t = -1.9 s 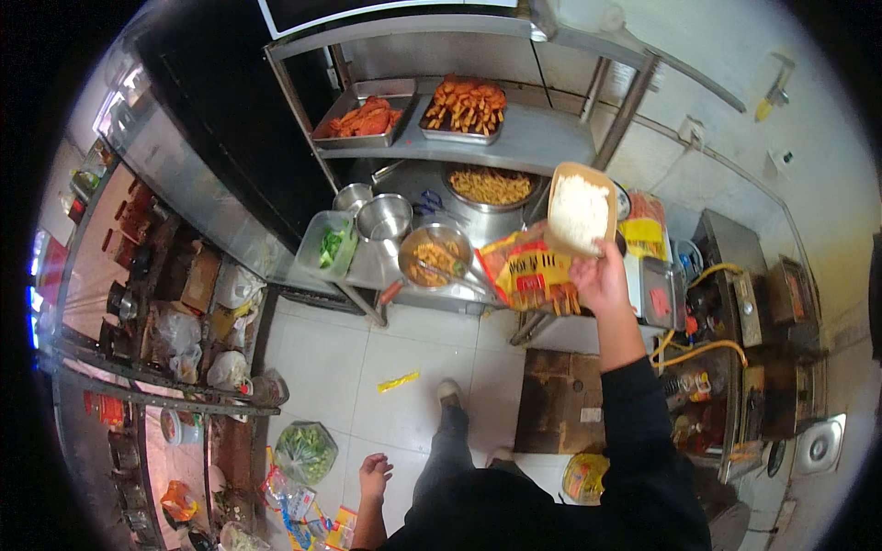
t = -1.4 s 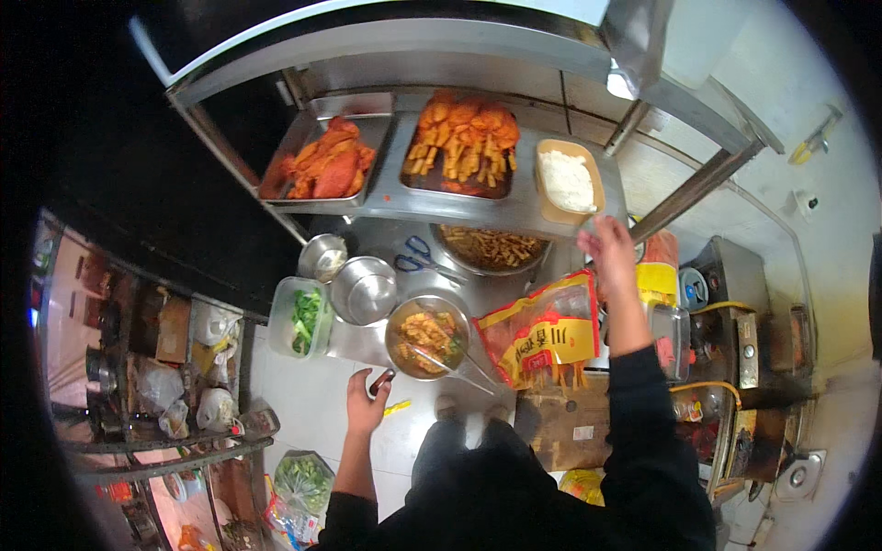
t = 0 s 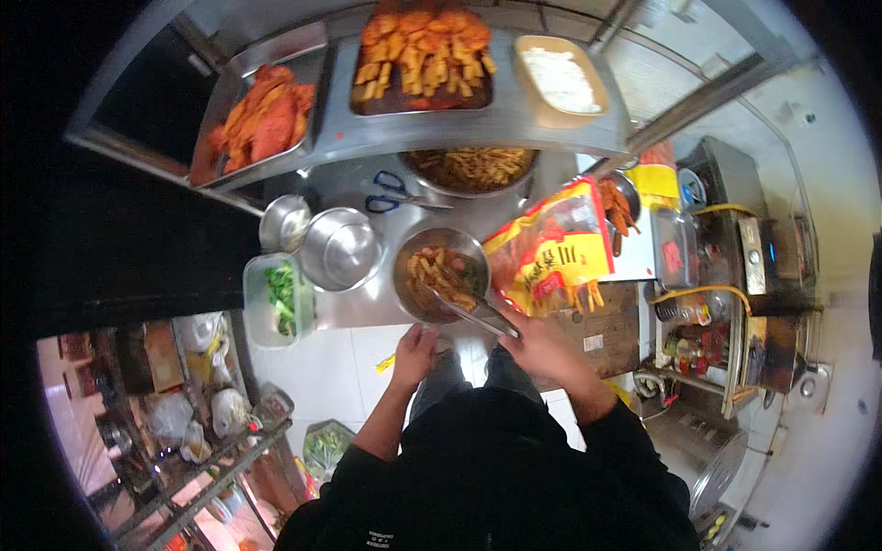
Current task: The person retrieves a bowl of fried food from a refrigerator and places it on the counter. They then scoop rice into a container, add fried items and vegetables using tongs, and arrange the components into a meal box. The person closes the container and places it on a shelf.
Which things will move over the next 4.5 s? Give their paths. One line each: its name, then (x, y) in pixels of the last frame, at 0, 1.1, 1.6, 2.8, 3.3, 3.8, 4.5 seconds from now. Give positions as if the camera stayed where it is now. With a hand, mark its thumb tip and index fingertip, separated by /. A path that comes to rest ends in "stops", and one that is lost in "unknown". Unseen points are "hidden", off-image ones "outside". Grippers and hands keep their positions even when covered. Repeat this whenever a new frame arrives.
metal tongs: (473, 311) (481, 288) (491, 291) (465, 320) (480, 305) hidden hidden
wood-handled saucepan of mixed food: (441, 274) (440, 274) (441, 273) (437, 265) (464, 271) stops
left hand: (433, 330)/(434, 338) (435, 329)/(435, 334) (434, 327)/(432, 334) (433, 324)/(431, 329) (375, 368)/(378, 366) (560, 322)/(553, 323) (575, 329)/(568, 330)
right hand: (506, 339)/(507, 312) (513, 337)/(503, 301) (518, 322)/(518, 291) (501, 340)/(498, 301) (568, 352)/(568, 330) (794, 378)/(789, 360) (798, 376)/(797, 368)

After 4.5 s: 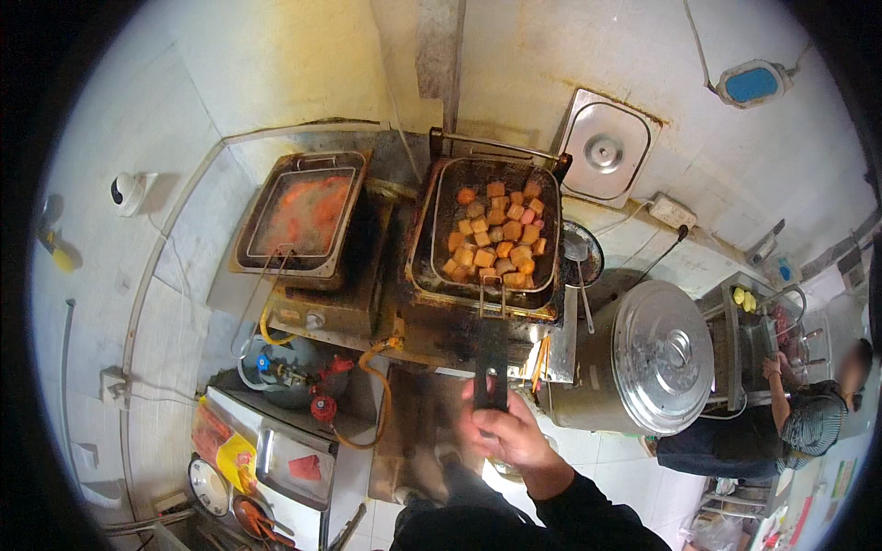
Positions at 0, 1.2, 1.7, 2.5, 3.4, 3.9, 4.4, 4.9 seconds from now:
wire fryer basket with black handle: (496, 227) (472, 225) stops
left hand: (374, 545)/(375, 546) outside/(406, 550) outside outside outside unknown
right hand: (482, 400)/(470, 377) (428, 461)/(418, 460) outside/(406, 549) unknown

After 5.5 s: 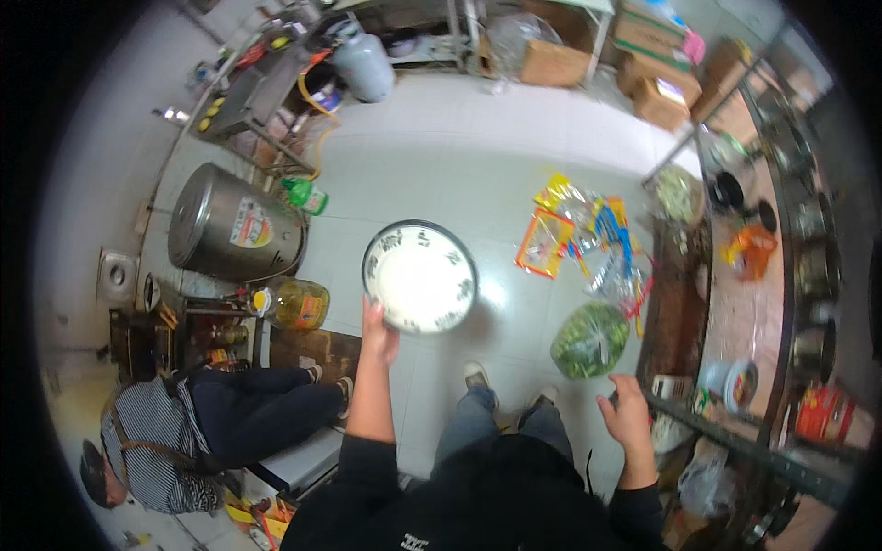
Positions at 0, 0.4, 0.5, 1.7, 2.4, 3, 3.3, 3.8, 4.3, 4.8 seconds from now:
empty blue-rimmed patterned bowl: (420, 277) (299, 288) (295, 304) (188, 269) (236, 334) (250, 485) (222, 502) (207, 498) outside outside
left hand: (379, 303)/(384, 285) (334, 303)/(299, 290) (314, 308)/(291, 305) (199, 287)/(208, 299) (271, 342)/(281, 335) (332, 492)/(334, 486) (410, 476)/(413, 474) (412, 501)/(416, 498) (406, 482)/(410, 483) (506, 362)/(509, 362)
right hand: (598, 405)/(608, 383) (439, 324)/(436, 300) (422, 312)/(418, 289) (220, 234)/(230, 238) (226, 298)/(239, 317) (256, 444)/(257, 449) (239, 478)/(235, 473) (226, 482)/(222, 473) (241, 520)/(256, 531) outside

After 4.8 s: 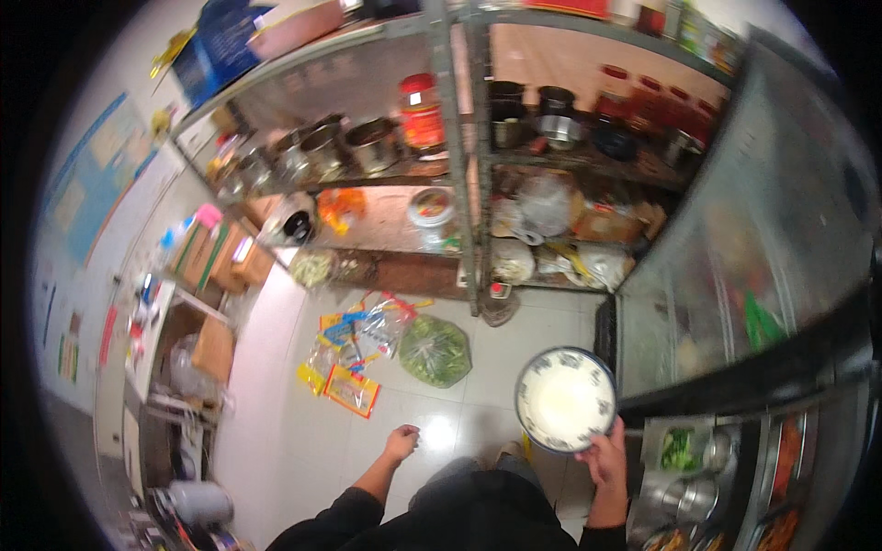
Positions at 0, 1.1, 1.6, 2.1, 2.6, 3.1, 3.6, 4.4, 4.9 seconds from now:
tan container of rice: hidden hidden hidden hidden hidden hidden outside (674, 506) (674, 506)
empty blue-rimmed patterned bowl: (565, 399) (393, 210) (393, 210) (393, 210) (393, 210) (393, 210) (393, 210) (393, 210) hidden
empty steel pot: (696, 496) (696, 496) (696, 496) (696, 496) (696, 496) (696, 496) (703, 507) (728, 506) (728, 506)
left hand: (416, 436)/(419, 433) (333, 399)/(337, 397) (457, 402)/(462, 401) (549, 501)/(559, 500) (607, 520)/(612, 516) outside (673, 504)/(671, 486) (577, 501)/(576, 499) (621, 547)/(621, 545)
right hand: (591, 437)/(604, 412) (420, 330)/(425, 329) outside outside outside outside outside (634, 522)/(636, 517) outside

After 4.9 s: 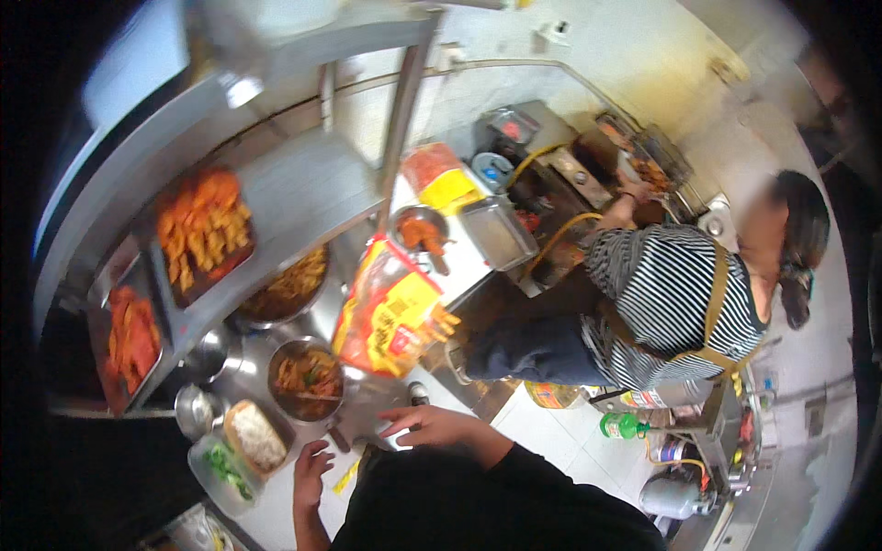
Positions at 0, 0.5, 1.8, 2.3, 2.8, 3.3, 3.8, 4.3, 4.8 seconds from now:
patterned bowl of fried cubes: hidden hidden (623, 169) (623, 169) (496, 203) (378, 221) (302, 196) stops
left hand: (325, 456)/(325, 444) (371, 410)/(370, 397) (350, 392)/(350, 383) (362, 386)/(359, 376) (373, 386)/(369, 372) (366, 339)/(361, 320) (325, 446)/(321, 435) (307, 421)/(293, 414) (273, 340)/(272, 329)
right hand: (403, 448)/(384, 441) (450, 380)/(438, 367) (513, 300)/(510, 295) (544, 256)/(536, 247) (501, 247)/(490, 230) (419, 277)/(394, 252) (330, 235)/(322, 233) (336, 403)/(325, 380) (378, 413)/(374, 392)

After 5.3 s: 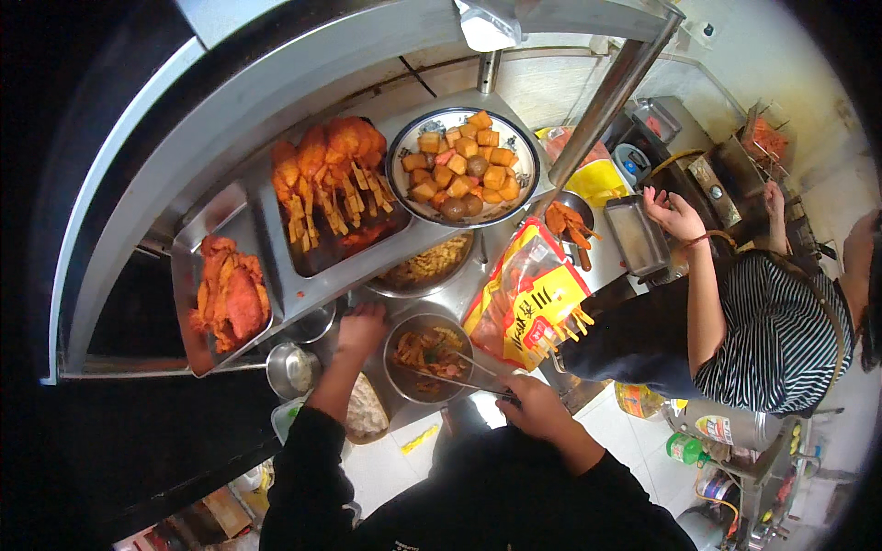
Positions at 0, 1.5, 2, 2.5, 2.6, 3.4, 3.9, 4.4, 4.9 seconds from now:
blue-handled scissors: hidden (493, 398) (484, 412) (488, 406) (484, 411) (478, 419) (488, 401) (516, 387) (527, 377)
golden fried cube: hidden (452, 372) (436, 398) (434, 391) (432, 392) (432, 397) hidden hidden hidden
golden fried cube: hidden hidden hidden hidden hidden hidden hidden (425, 185) (570, 335)
left hand: (385, 327)/(380, 313) (436, 383)/(431, 366) (433, 406)/(427, 396) (428, 399)/(423, 390) (426, 401)/(421, 392) (430, 399)/(424, 389) (429, 375)/(410, 362) (416, 205)/(425, 169) (550, 334)/(546, 292)
right hand: (498, 404)/(499, 384) (509, 438)/(489, 385) (492, 444)/(492, 413) (497, 439)/(496, 411) (493, 445)/(490, 416) (478, 448)/(481, 417) (487, 424)/(498, 412) (515, 405)/(516, 394) (523, 398)/(523, 387)

